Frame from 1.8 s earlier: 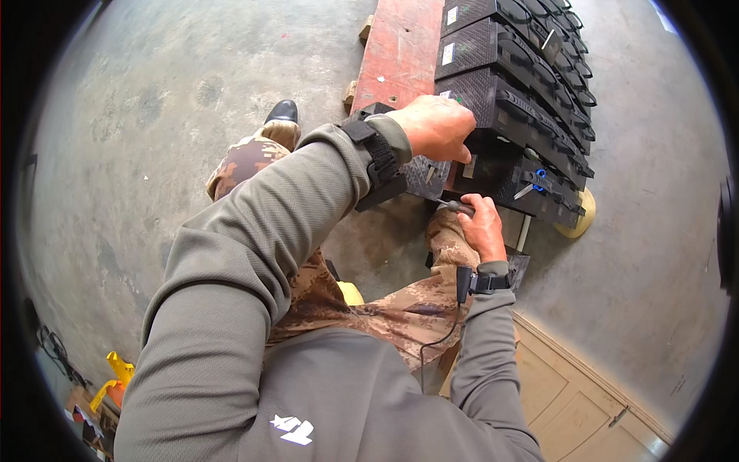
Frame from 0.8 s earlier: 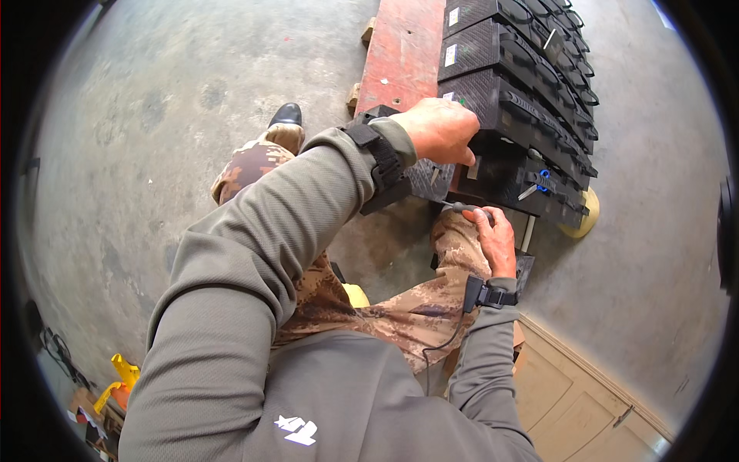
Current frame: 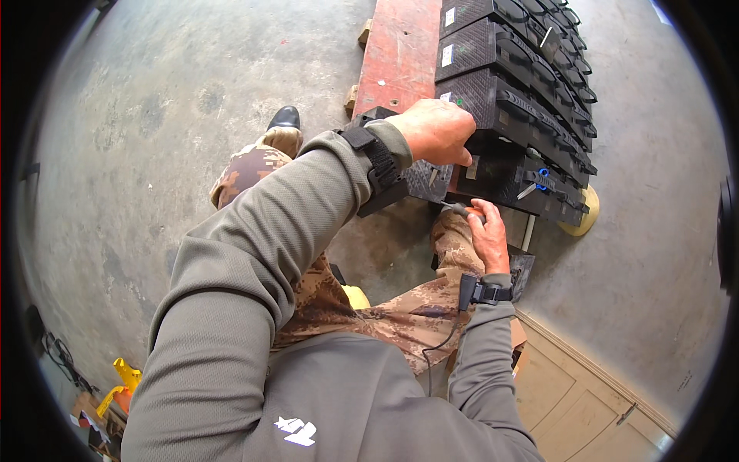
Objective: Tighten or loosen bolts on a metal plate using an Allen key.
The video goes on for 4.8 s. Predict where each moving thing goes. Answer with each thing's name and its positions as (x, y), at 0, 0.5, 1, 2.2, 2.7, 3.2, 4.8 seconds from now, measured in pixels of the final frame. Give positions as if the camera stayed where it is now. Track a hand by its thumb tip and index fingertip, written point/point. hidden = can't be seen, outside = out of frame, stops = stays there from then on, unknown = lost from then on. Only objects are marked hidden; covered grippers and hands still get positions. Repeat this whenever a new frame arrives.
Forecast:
black and orange screwdriver: (462, 210) (463, 211) (464, 210) (467, 210) (466, 211) (466, 211) (483, 216)
right hand: (468, 215)/(473, 202) (468, 213)/(476, 205) (467, 214)/(481, 200) (470, 214)/(480, 201) (469, 216)/(480, 199) (467, 215)/(479, 201) (498, 221)/(504, 215)

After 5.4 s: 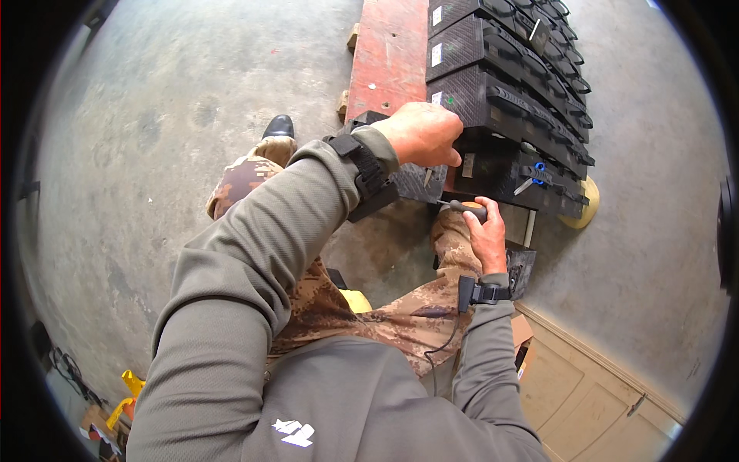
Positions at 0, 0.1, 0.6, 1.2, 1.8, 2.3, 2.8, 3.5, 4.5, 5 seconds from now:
left hand: (452, 164)/(444, 141) (452, 165)/(445, 142) (453, 165)/(445, 142) (453, 164)/(446, 142) (449, 160)/(441, 138) (444, 162)/(439, 139) (439, 158)/(434, 135) (424, 156)/(418, 133) (423, 187)/(423, 165) (424, 188)/(423, 166)

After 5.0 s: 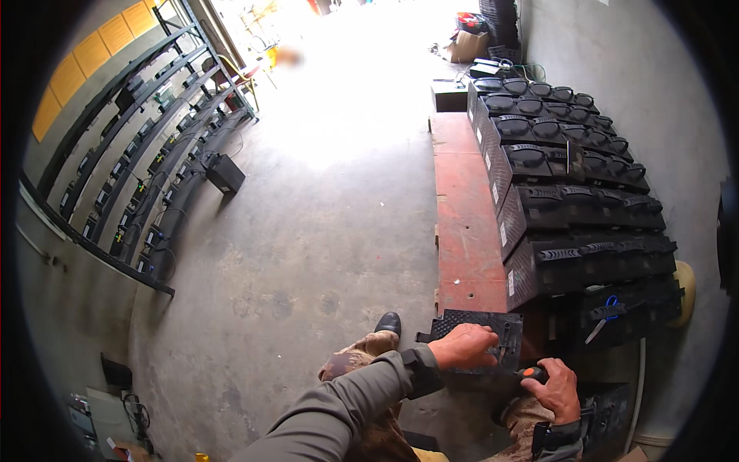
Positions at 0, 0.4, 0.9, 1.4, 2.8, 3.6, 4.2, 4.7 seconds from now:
left hand: (490, 363)/(491, 344) (492, 363)/(492, 344) (492, 362)/(493, 342) (491, 362)/(492, 342) (487, 355)/(490, 334) (488, 352)/(488, 333) (462, 341)/(530, 337) (442, 325)/(511, 333)

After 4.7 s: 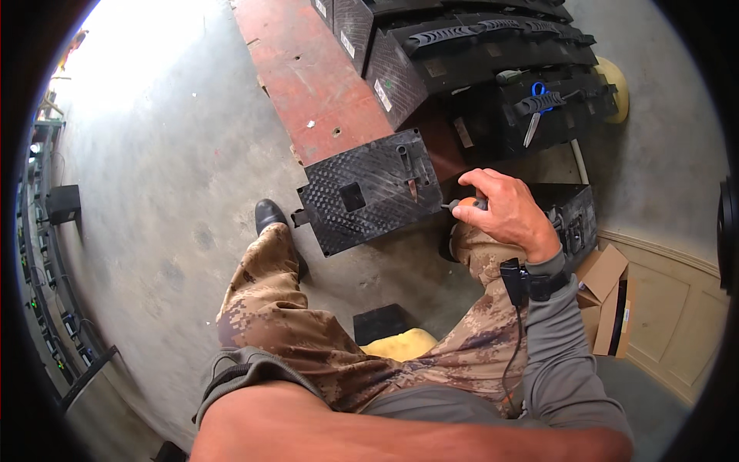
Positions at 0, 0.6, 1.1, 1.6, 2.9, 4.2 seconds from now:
left hand: (181, 335)/(411, 210) (109, 326)/(352, 190) (209, 192)/(558, 174) (76, 293)/(340, 206) (339, 251)/(584, 332) outside

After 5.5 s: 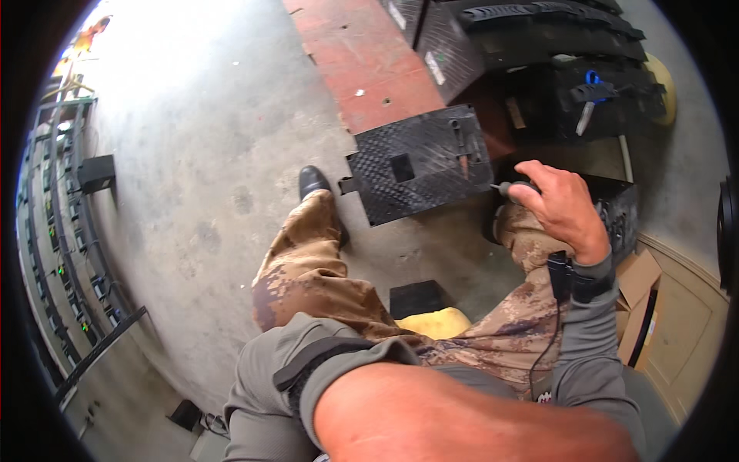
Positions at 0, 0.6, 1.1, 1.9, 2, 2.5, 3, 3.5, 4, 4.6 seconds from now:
black and orange screwdriver: (512, 188) (505, 190) (504, 190) (496, 171) (492, 175) (496, 174) (495, 182) (500, 182) stops
left hand: outside/(560, 461) outside/(588, 440) (565, 361)/(540, 318) (412, 298)/(404, 285) (379, 295)/(369, 284) (309, 271)/(290, 263) (317, 285)/(298, 272) (302, 292)/(289, 283) stops
right hand: (513, 191)/(521, 174) (513, 198)/(517, 172) (505, 192)/(510, 172) (495, 182)/(494, 165) (497, 178)/(499, 164) (491, 180)/(497, 159) (493, 191)/(491, 169) (501, 191)/(503, 179) stops

